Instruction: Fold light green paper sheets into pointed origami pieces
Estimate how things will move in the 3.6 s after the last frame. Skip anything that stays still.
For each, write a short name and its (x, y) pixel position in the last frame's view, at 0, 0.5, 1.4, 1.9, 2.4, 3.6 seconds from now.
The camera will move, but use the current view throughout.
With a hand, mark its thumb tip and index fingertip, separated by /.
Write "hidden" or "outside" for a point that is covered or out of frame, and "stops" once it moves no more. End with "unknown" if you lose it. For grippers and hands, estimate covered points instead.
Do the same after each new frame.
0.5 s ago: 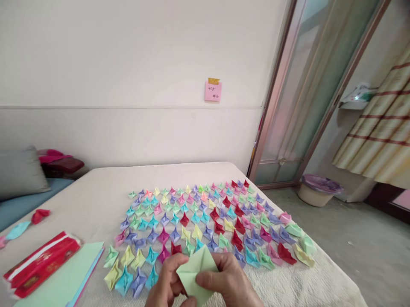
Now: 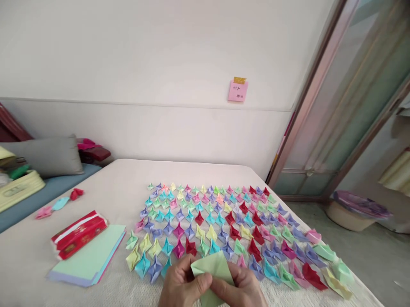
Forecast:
light green folded origami paper: (212, 275) (214, 277) (216, 270) (204, 258) (216, 292) (216, 278)
left hand: (210, 272)/(205, 278) (200, 253)/(201, 281) unknown
right hand: (207, 277)/(203, 276) (211, 277)/(206, 279) (213, 272)/(211, 275) (216, 267)/(222, 267) (225, 304)/(210, 249) (216, 280)/(219, 287)

